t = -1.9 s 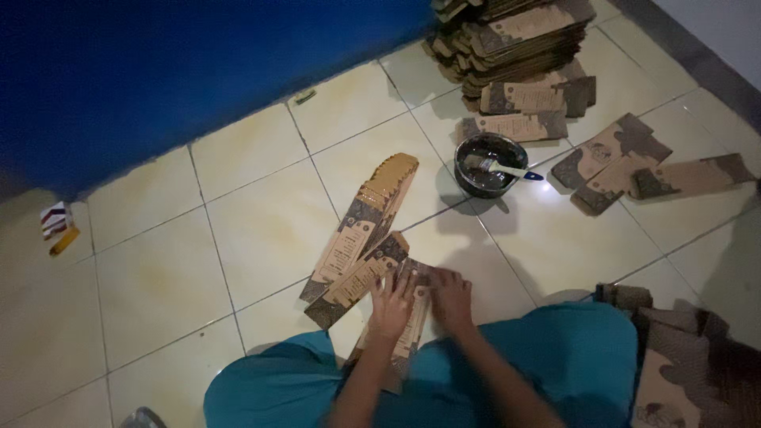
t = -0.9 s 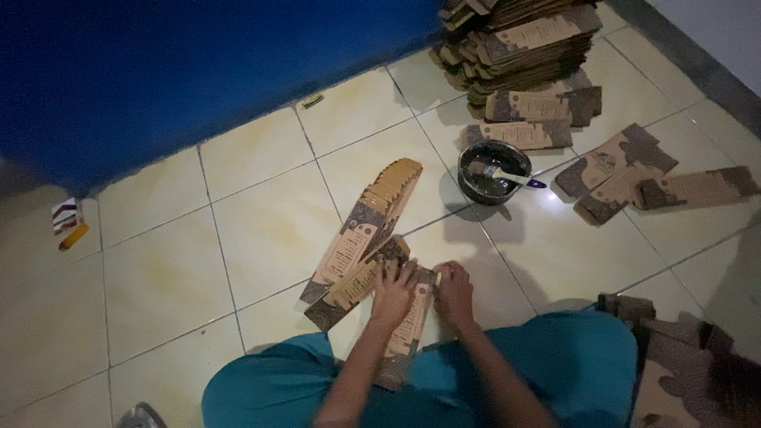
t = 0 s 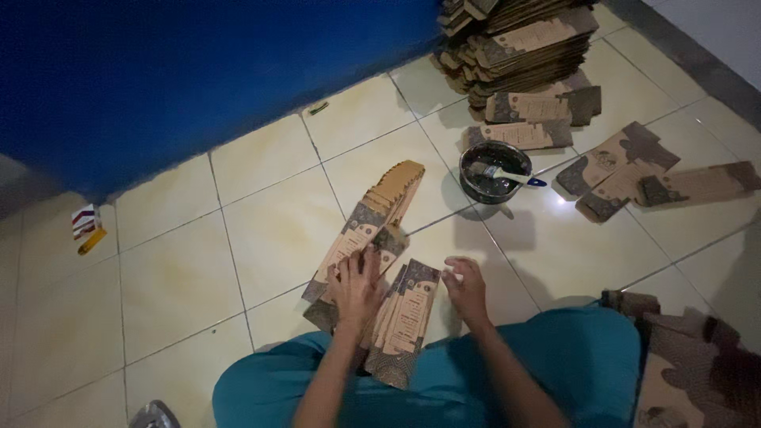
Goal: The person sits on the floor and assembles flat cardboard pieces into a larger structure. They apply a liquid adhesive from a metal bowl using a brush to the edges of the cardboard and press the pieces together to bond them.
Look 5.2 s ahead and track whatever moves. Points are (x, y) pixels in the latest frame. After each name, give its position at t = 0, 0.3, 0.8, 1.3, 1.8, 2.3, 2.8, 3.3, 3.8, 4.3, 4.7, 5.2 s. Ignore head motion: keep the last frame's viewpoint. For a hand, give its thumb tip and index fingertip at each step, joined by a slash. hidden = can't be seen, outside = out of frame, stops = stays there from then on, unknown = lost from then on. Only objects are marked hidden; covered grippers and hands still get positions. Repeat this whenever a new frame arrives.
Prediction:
printed brown cardboard sleeve: (354, 281) (409, 313) (406, 324) (408, 327) (408, 330) (405, 328) hidden hidden hidden hidden hidden hidden
printed brown cardboard sleeve: (345, 247) (345, 247) (345, 247) (345, 247) (345, 247) (351, 259) (407, 324) (408, 332) stops
left hand: (383, 278)/(370, 243) (415, 291)/(406, 253) (411, 282)/(418, 265) (417, 299)/(416, 276) (414, 294)/(416, 279) (373, 265)/(349, 230) (418, 276)/(422, 248) (414, 300)/(413, 279) (416, 305)/(416, 286) (417, 300)/(415, 282) (416, 296)/(407, 275) (416, 298)/(410, 274)
right hand: (444, 275)/(446, 263) (435, 283)/(435, 273) (436, 288)/(434, 277) (434, 293)/(432, 276) (436, 296)/(432, 281) (449, 274)/(446, 263) (429, 292)/(433, 275) (437, 297)/(435, 286) (437, 300)/(433, 282) (437, 299)/(432, 286) (436, 298)/(432, 285) (431, 305)/(429, 289)

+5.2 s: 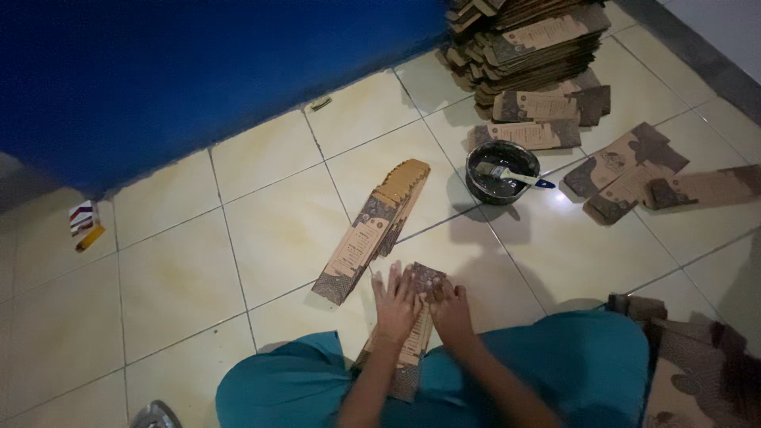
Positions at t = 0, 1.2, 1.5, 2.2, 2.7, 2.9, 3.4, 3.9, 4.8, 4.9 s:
printed brown cardboard sleeve: (354, 250) (412, 326) (409, 333) (409, 336) hidden hidden hidden hidden hidden hidden
bundle of folded cardboard sleeves: (387, 335) (387, 335) (387, 335) (398, 338) (412, 321) (399, 339) (413, 362) (375, 345) stops
printed brown cardboard sleeve: hidden (357, 241) (357, 241) (357, 241) (357, 241) (357, 241) (357, 241) (357, 241) (417, 293) (416, 308)
left hand: (417, 298)/(412, 274) (425, 279)/(426, 246) (415, 290)/(419, 273) (407, 314)/(392, 286) (412, 310)/(414, 279) (417, 313)/(423, 289) (412, 341)/(421, 324) (398, 282)/(396, 266) (415, 305)/(411, 254) (422, 284)/(419, 246)
right hand: (433, 305)/(431, 290) (437, 292)/(436, 284) (437, 296)/(438, 287) (437, 302)/(433, 288) (468, 303)/(474, 291) (474, 333)/(479, 327) (469, 320)/(468, 313) (467, 303)/(464, 293) (450, 271)/(448, 262) (450, 276)/(448, 264)

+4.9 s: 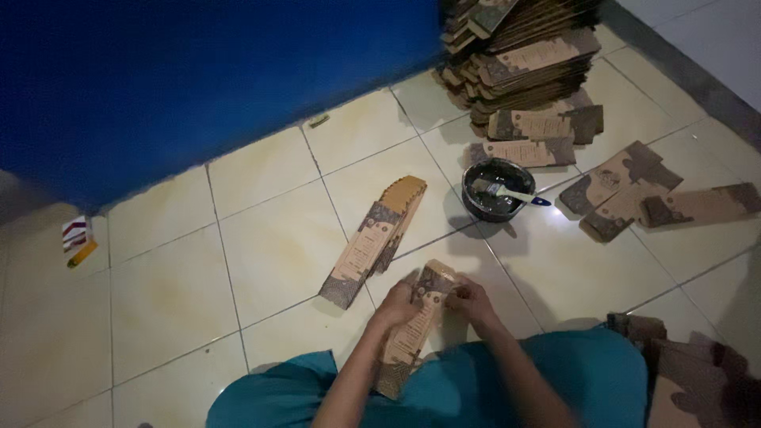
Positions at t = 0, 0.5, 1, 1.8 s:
left hand: (422, 305)/(418, 266) (426, 305)/(427, 283) (426, 306)/(426, 282) (418, 295)/(415, 282)
right hand: (449, 297)/(448, 284) (447, 300)/(441, 285) (444, 302)/(440, 282) (441, 306)/(436, 296)

